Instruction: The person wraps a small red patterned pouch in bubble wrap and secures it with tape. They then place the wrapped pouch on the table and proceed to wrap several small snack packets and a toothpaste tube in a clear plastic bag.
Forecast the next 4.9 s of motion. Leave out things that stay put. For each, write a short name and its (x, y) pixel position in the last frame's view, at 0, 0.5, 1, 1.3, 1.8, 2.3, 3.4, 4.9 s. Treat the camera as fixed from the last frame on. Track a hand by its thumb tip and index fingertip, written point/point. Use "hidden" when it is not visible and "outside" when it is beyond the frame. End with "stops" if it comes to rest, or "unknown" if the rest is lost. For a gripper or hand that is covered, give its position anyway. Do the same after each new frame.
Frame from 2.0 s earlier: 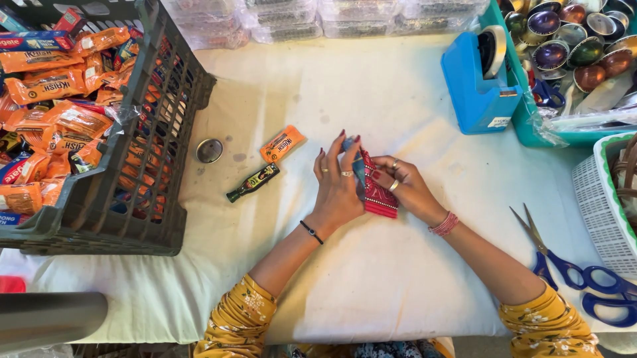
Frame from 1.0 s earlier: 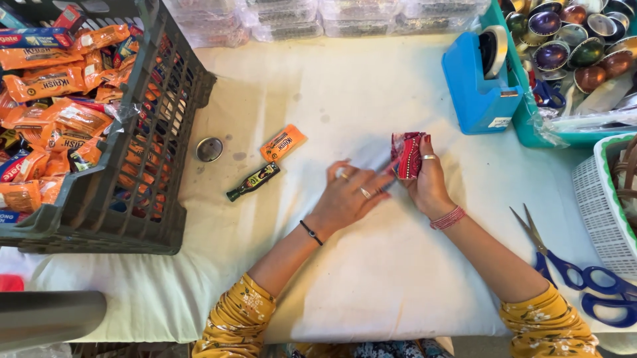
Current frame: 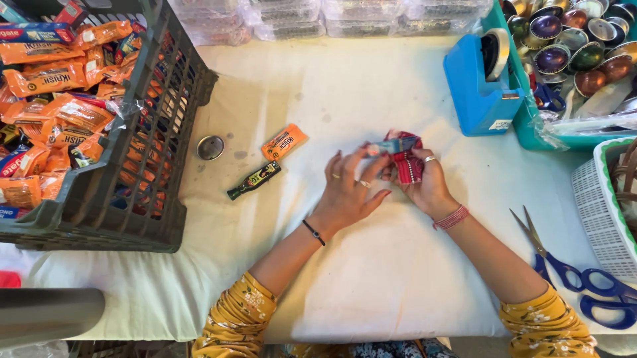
red patterned cloth pouch: (409, 164) (382, 161) (390, 163) (361, 178) (367, 175) (370, 180) (355, 175) (345, 175)
small blue toothpaste box: (392, 146) (386, 201) (383, 196) (347, 163) (348, 161) (336, 148) (217, 135) (217, 135)
orange snack packet: (285, 142) (285, 142) (285, 142) (285, 142) (285, 142) (285, 142) hidden (371, 168)
left hand: (386, 191)/(382, 156) (392, 220)/(386, 154) (392, 222)/(378, 150) (375, 189)/(337, 128) (375, 182)/(347, 144) (357, 173)/(319, 123) (357, 189)/(356, 164) (327, 155)/(357, 154)
right hand: (413, 150)/(392, 147) (389, 163)/(375, 162) (387, 166)/(374, 170) (373, 189)/(361, 160) (371, 181)/(365, 165) (377, 178)/(364, 187) (370, 191)/(356, 173) (362, 210)/(349, 203)

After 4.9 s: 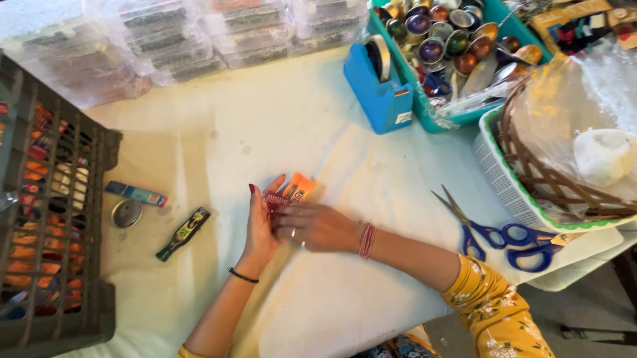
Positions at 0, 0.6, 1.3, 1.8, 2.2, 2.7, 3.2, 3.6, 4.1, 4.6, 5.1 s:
red patterned cloth pouch: (276, 202) (275, 195) (286, 182) (289, 195) (322, 185) (277, 190) (285, 178) (285, 177) (293, 185) (313, 175) (303, 186)
orange snack packet: (297, 189) (294, 188) (284, 214) (282, 214) (297, 203) (293, 183) (280, 207) (278, 209) (286, 208) (308, 208) (274, 192)
left hand: (252, 187)/(284, 178) (246, 190)/(274, 179) (243, 186)/(279, 177) (258, 186)/(289, 180) (297, 197)/(311, 189) (269, 190)/(294, 186) (259, 194)/(289, 193) (254, 188)/(290, 184) (276, 191)/(294, 186) (309, 206)/(309, 196) (286, 193)/(282, 180)
right hand: (301, 231)/(286, 228) (301, 223)/(285, 215) (298, 211)/(288, 191) (307, 202)/(292, 190) (317, 180)/(310, 175) (306, 222)/(284, 211) (302, 216)/(277, 199) (312, 216)/(283, 202) (305, 200)/(290, 181) (316, 177)/(312, 179) (309, 192)/(303, 186)

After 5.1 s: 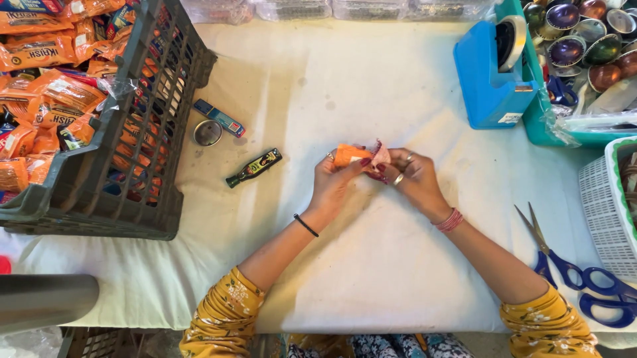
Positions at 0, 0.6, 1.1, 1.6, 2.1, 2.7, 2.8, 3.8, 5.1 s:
red patterned cloth pouch: (380, 159) (357, 154) (361, 156) (375, 143) (385, 165) (401, 151) (393, 152) (374, 142) (358, 158)
orange snack packet: (352, 156) (375, 153) (363, 166) (355, 171) (362, 165) (374, 168) (367, 163) (355, 158) (243, 143)
small dark green bottle: (255, 167) (255, 167) (255, 167) (255, 167) (255, 167) (255, 167) (255, 167) (255, 167) (338, 166)
left hand: (361, 161)/(360, 147) (349, 150)/(363, 144) (342, 149)/(363, 149) (341, 149)/(364, 148) (367, 169)/(370, 154) (376, 174)/(365, 160) (369, 166)/(356, 152) (356, 169)/(359, 145) (344, 168)/(339, 154)
right hand: (385, 167)/(379, 158) (389, 181)/(372, 170) (385, 191)/(363, 173) (382, 180)/(374, 155) (384, 171)/(383, 151) (417, 141)/(397, 143) (411, 146)/(389, 148) (383, 173)/(372, 146) (384, 174)/(368, 150)

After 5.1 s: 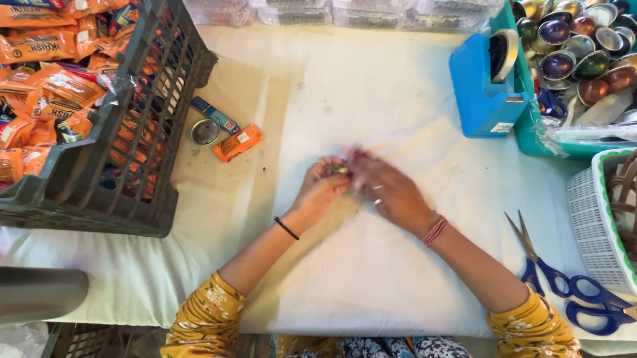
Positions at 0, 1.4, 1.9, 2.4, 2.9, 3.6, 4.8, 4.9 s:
red patterned cloth pouch: (356, 163) (371, 156) (399, 178) (393, 176) (366, 161) (360, 155) (382, 161) (366, 158)
small dark green bottle: (336, 170) (353, 169) (380, 173) (378, 186) (377, 166) stops
left hand: (343, 173)/(338, 158) (349, 172)/(355, 160) (362, 179)/(363, 171) (361, 177)/(362, 193) (355, 176)/(364, 172) (354, 176)/(362, 169) (364, 193)/(370, 167) (367, 193)/(368, 164)
right hand: (383, 179)/(366, 155) (381, 177)/(370, 154) (401, 154)/(390, 164) (401, 163)/(393, 158) (369, 195)/(366, 180) (381, 181)/(373, 167) (399, 161)/(393, 162) (393, 167)/(388, 164)

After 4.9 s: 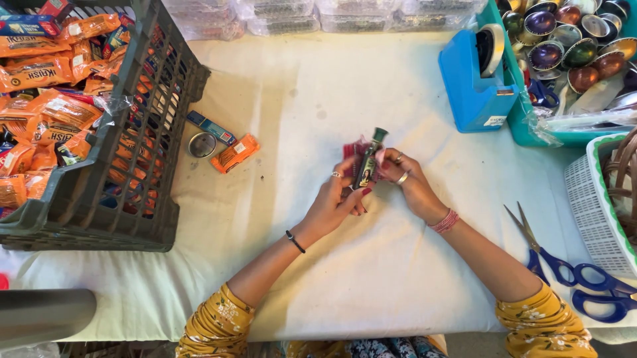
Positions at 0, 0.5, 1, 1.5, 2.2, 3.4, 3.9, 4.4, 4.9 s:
red patterned cloth pouch: (358, 157) (358, 188) (364, 192) (356, 191) (397, 156) (394, 196) (429, 120) (435, 134) (435, 134)
small dark green bottle: (368, 160) (356, 169) (370, 204) (347, 175) (392, 175) (334, 148) (264, 125) stops
left hand: (360, 192)/(360, 163) (377, 205)/(351, 159) (384, 224)/(363, 161) (369, 196)/(351, 156) (373, 207)/(385, 192) (332, 169)/(325, 158) (269, 141)/(263, 129) (266, 146)/(265, 128) (266, 151)/(265, 132)
right hand: (385, 164)/(380, 162) (367, 182)/(368, 179) (366, 187)/(357, 187) (358, 195)/(352, 192) (415, 144)/(391, 159) (401, 156)/(394, 150) (443, 121)/(450, 96) outside outside

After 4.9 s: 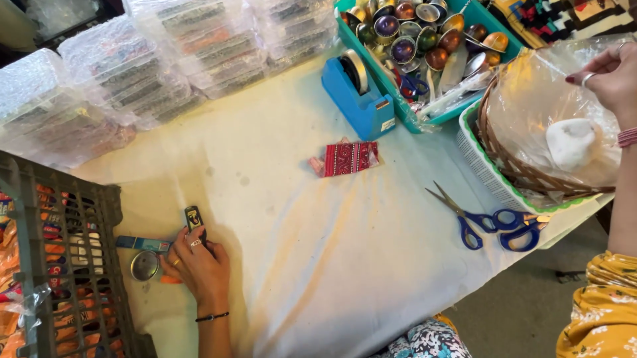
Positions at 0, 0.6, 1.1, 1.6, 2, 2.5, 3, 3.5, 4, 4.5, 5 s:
small dark green bottle: (195, 223) (196, 222) (190, 233) (190, 233) (188, 225) (239, 212) (295, 170) (299, 163) (296, 160) (287, 175) (290, 165)
clear plastic bag: (567, 99) (508, 69) (248, 216) (267, 210) (266, 210) (249, 199) (240, 196) (255, 202) (260, 202) (275, 222) (276, 218)
left hand: (210, 244)/(201, 230) (209, 240)/(200, 227) (251, 241)/(231, 221) (252, 241)/(248, 223) (210, 236)/(195, 223) (236, 231)/(227, 214) (291, 224)/(268, 199) (286, 214)/(273, 203) (266, 203)/(253, 192) (264, 207)/(253, 195) (264, 208)/(261, 209)
right hand: (569, 80)/(589, 75) (550, 87)/(565, 66) (267, 207)/(264, 183) (284, 193)/(278, 174) (294, 189)/(292, 174) (269, 217)/(262, 192) (298, 172)/(294, 164) (305, 173)/(299, 158) (302, 171)/(302, 157) (295, 179)/(292, 168) (298, 171)/(296, 160)

